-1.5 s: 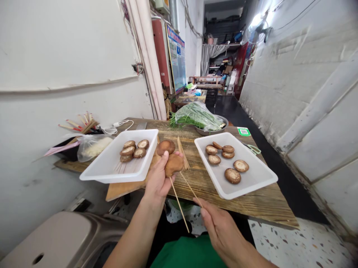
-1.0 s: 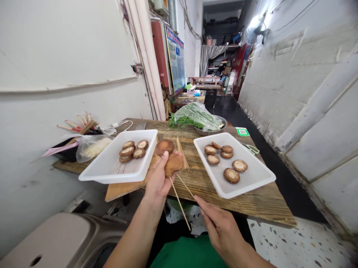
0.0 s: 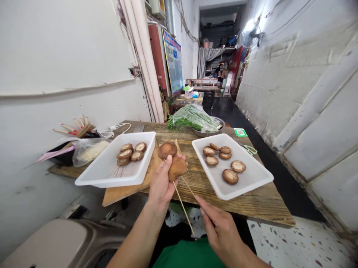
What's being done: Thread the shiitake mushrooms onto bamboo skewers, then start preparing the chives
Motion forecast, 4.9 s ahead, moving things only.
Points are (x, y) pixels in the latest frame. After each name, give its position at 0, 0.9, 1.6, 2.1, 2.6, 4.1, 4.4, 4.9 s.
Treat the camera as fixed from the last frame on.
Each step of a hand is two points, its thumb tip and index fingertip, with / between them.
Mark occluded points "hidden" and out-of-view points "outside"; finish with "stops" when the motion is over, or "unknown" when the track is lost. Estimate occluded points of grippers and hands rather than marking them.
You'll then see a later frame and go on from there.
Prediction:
small dark shiitake mushroom: (167, 150) (178, 150) (181, 154) (183, 157) stops
large light-brown shiitake mushroom: (177, 168) (188, 171) (188, 175) (190, 179) (191, 178) (193, 182) stops
bamboo skewer: (184, 208) (193, 210) (197, 218) (201, 224) (201, 215) (201, 228) stops
bamboo skewer: (190, 189) (195, 189) (197, 189) (200, 193) (202, 194) (203, 194) (203, 196) (204, 200)
left hand: (174, 156)/(178, 155) (185, 160)/(188, 159) (168, 153)/(187, 153) (180, 152)/(188, 149) (184, 154)/(189, 150) (179, 160)/(197, 164) (180, 160)/(198, 161) (177, 160)/(195, 160)
right hand: (205, 214)/(194, 196) (207, 212)/(196, 193) (210, 212)/(201, 191) (211, 215)/(203, 197) (210, 213)/(203, 196) (213, 220)/(203, 196) (216, 224)/(207, 198) (219, 227)/(208, 202)

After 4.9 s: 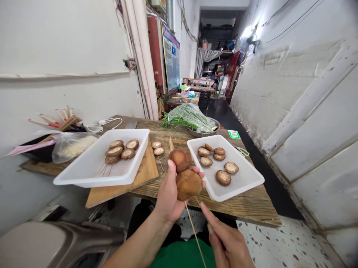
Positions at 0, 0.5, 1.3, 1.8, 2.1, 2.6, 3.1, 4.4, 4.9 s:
small dark shiitake mushroom: (180, 160) (176, 160) (184, 159) (185, 159) (184, 159) (190, 160) (189, 160) (176, 167) (179, 170)
large light-brown shiitake mushroom: (189, 185) (189, 182) (194, 185) (191, 185) (190, 183) (197, 184) (197, 186) (186, 195) (187, 201)
bamboo skewer: (195, 234) (197, 224) (201, 226) (200, 230) (201, 229) (206, 219) (203, 216) (191, 226) (189, 229)
bamboo skewer: (199, 203) (198, 199) (201, 197) (203, 206) (201, 200) (206, 198) (204, 197) hidden hidden
left hand: (173, 161)/(192, 161) (177, 163)/(192, 163) (174, 163)/(195, 160) (179, 157)/(187, 151) (180, 156)/(182, 146) (187, 157)/(191, 150) (187, 157)/(191, 151) (177, 165)/(180, 153) (179, 167)/(181, 155)
right hand: (213, 231)/(204, 205) (211, 226)/(200, 201) (210, 222)/(204, 197) (211, 222)/(202, 204) (213, 225)/(203, 206) (214, 221)/(209, 200) (207, 216)/(208, 196) unknown

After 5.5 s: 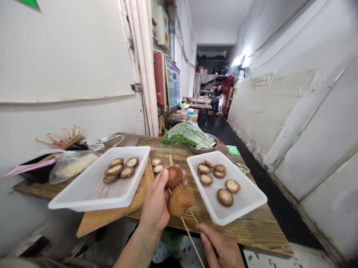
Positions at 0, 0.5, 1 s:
large light-brown shiitake mushroom: (181, 200) (183, 198) (179, 191)
bamboo skewer: (192, 241) (193, 231) (189, 230)
bamboo skewer: (195, 218) (196, 217) (190, 205)
right hand: (205, 240)/(195, 229) (203, 234)/(194, 235) (194, 215)/(186, 216)

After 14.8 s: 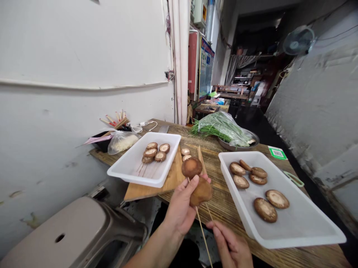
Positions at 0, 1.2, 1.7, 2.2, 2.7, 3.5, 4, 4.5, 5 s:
small dark shiitake mushroom: (192, 167) (181, 173) (176, 174) (182, 170) (186, 171) (194, 168) (187, 175) (195, 168) (199, 166)
large light-brown shiitake mushroom: (200, 192) (199, 195) (190, 198) (188, 191) (195, 196) (206, 207) (200, 214) (205, 208) (207, 205)
bamboo skewer: (204, 237) (236, 226) (218, 231) (201, 216) (206, 218) (214, 226) (211, 230) (217, 227) (216, 228)
bamboo skewer: (210, 214) (212, 216) (201, 226) (192, 219) (197, 224) (205, 225) (203, 234) (207, 227) (206, 227)
left hand: (199, 177)/(203, 175) (185, 169)/(187, 159) (185, 171)/(186, 164) (175, 163)/(189, 163) (196, 183)/(203, 184) (209, 195)/(216, 197) (189, 167)/(192, 164) (190, 168)/(202, 168) (219, 202)/(217, 197)
right hand: (215, 231)/(207, 227) (225, 230)/(221, 240) (225, 215)/(198, 230) (196, 233)/(190, 238) (201, 231)/(195, 241) (205, 229)/(202, 245) (207, 240)/(203, 258) (210, 233)/(206, 249) (210, 235)/(204, 250)

